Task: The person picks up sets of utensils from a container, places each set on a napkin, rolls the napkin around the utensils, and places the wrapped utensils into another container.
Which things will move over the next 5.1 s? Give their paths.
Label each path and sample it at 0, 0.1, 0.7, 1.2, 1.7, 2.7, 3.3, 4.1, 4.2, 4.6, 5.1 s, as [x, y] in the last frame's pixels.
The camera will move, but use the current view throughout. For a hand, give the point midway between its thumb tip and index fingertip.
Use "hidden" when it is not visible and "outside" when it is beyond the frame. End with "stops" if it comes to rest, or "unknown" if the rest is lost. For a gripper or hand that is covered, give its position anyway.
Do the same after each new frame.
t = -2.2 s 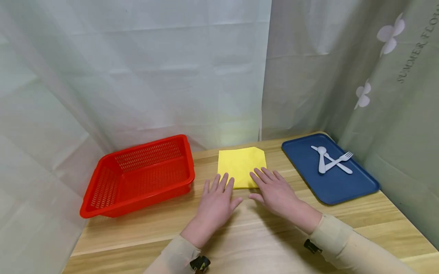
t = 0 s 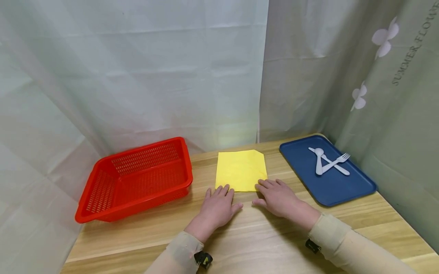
yellow napkin: [241, 170] [242, 171] [242, 174] [243, 176] [244, 179] [245, 180] [244, 182] [244, 188] [244, 188] [243, 192] [243, 194]
left hand: [230, 198] [230, 198] [228, 201] [227, 202] [225, 203] [233, 195] [231, 199] [226, 204] [226, 204] [224, 207] [223, 210]
right hand: [248, 194] [248, 195] [248, 200] [247, 205] [247, 211] [247, 186] [247, 191] [246, 200] [246, 201] [245, 204] [244, 208]

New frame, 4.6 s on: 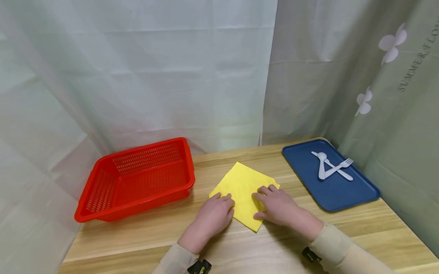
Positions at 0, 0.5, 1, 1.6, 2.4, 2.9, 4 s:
right hand: [247, 207] [246, 211] [247, 212] [247, 209] [248, 209] [248, 209] [251, 192]

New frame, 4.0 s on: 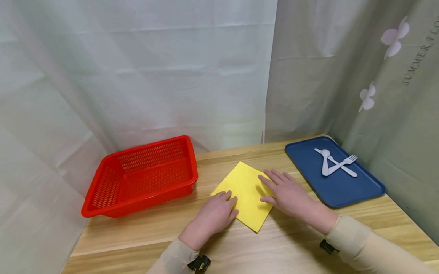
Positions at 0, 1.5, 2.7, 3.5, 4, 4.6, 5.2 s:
right hand: [253, 188] [281, 177] [302, 171] [314, 170] [320, 170] [319, 168] [317, 168]

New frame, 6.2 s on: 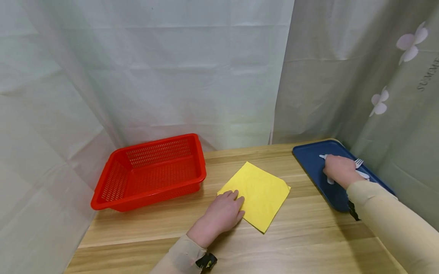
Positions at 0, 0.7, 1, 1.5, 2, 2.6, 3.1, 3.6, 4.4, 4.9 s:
white plastic spoon: [329, 172] [328, 168] [328, 169] [328, 168] [330, 167] [325, 163] [317, 162] [304, 162] [289, 167] [280, 169]
right hand: [324, 171] [324, 173] [325, 174] [325, 174] [326, 174] [322, 171] [313, 169] [298, 167] [283, 171] [274, 173]

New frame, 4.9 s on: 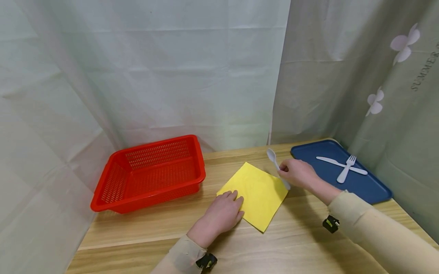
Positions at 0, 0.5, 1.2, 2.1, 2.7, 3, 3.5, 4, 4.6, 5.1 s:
white plastic spoon: [279, 169] [269, 172] [261, 174] [252, 177] [251, 178] [251, 178] [253, 178] [251, 178] [249, 178] [248, 179]
right hand: [272, 173] [264, 177] [255, 179] [247, 181] [247, 183] [246, 181] [248, 181] [248, 184] [247, 189] [245, 189]

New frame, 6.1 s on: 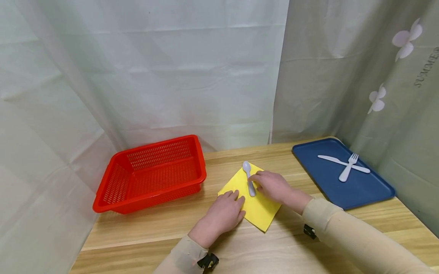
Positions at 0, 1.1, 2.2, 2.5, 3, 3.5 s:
right hand: [247, 186] [254, 176] [268, 170] [274, 168] [282, 165] [291, 163]

